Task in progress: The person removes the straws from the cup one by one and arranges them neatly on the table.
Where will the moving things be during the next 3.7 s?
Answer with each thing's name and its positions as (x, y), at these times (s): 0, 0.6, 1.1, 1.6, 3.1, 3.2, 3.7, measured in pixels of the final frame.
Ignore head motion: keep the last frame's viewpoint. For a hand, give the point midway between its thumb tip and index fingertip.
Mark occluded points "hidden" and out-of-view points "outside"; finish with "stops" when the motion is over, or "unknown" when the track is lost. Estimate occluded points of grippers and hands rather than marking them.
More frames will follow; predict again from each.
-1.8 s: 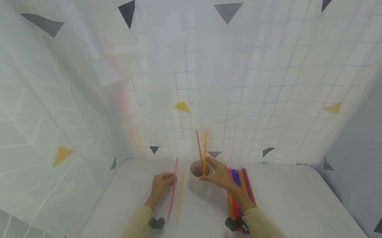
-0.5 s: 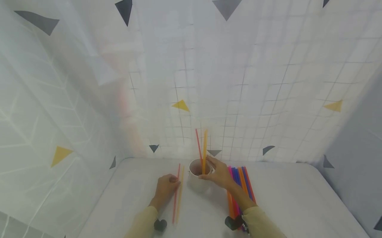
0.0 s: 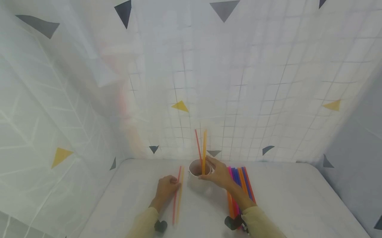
red straw: (177, 195) (176, 196) (180, 202) stops
red straw: (199, 153) (199, 153) (199, 153) (199, 153) (200, 152) (200, 152) (197, 143)
left hand: (183, 182) (183, 183) (185, 169) (195, 151) (204, 150) (204, 149) (201, 139)

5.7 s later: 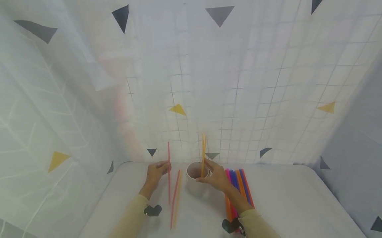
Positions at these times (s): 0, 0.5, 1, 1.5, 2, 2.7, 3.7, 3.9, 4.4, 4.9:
red straw: (169, 173) (166, 184) (165, 191) (165, 194) (165, 196) (167, 198) (168, 200) (168, 206) stops
left hand: (173, 163) (175, 172) (175, 177) (176, 181) (177, 183) (176, 187) (177, 179) (180, 172) (193, 158) (204, 161)

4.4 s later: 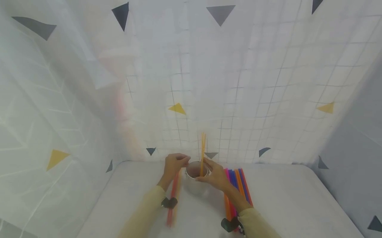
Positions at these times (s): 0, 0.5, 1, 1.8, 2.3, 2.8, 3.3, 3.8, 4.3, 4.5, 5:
orange straw: (202, 156) (202, 156) (203, 156) (200, 155) (202, 155) (194, 152) (187, 154) (185, 157) stops
orange straw: (204, 156) (204, 156) (204, 156) (202, 155) (203, 155) (196, 152) (188, 154) (186, 157) stops
left hand: (193, 158) (204, 160) (206, 162) (204, 161) (205, 162) (198, 159) (192, 159) (192, 163) (192, 161) (191, 160) (189, 159)

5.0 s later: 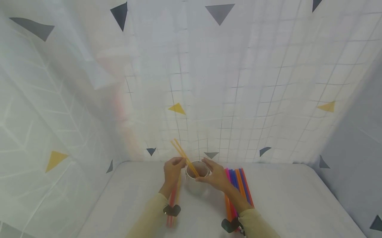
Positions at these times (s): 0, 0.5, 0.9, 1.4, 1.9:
orange straw: (184, 159) (178, 156) (168, 151) (161, 150) (163, 169)
left hand: (189, 159) (179, 153) (169, 145) (165, 147) (166, 160)

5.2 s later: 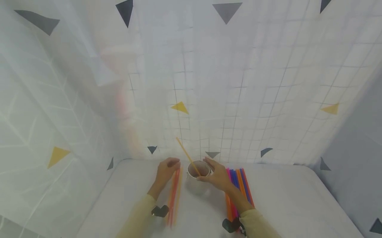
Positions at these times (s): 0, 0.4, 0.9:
left hand: (183, 162) (187, 160) (191, 158)

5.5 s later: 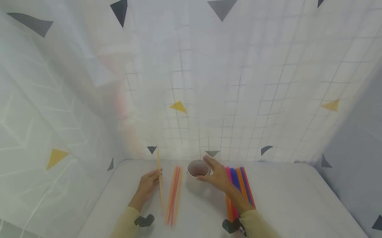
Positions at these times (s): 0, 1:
orange straw: (160, 181) (166, 190)
left hand: (164, 171) (171, 182)

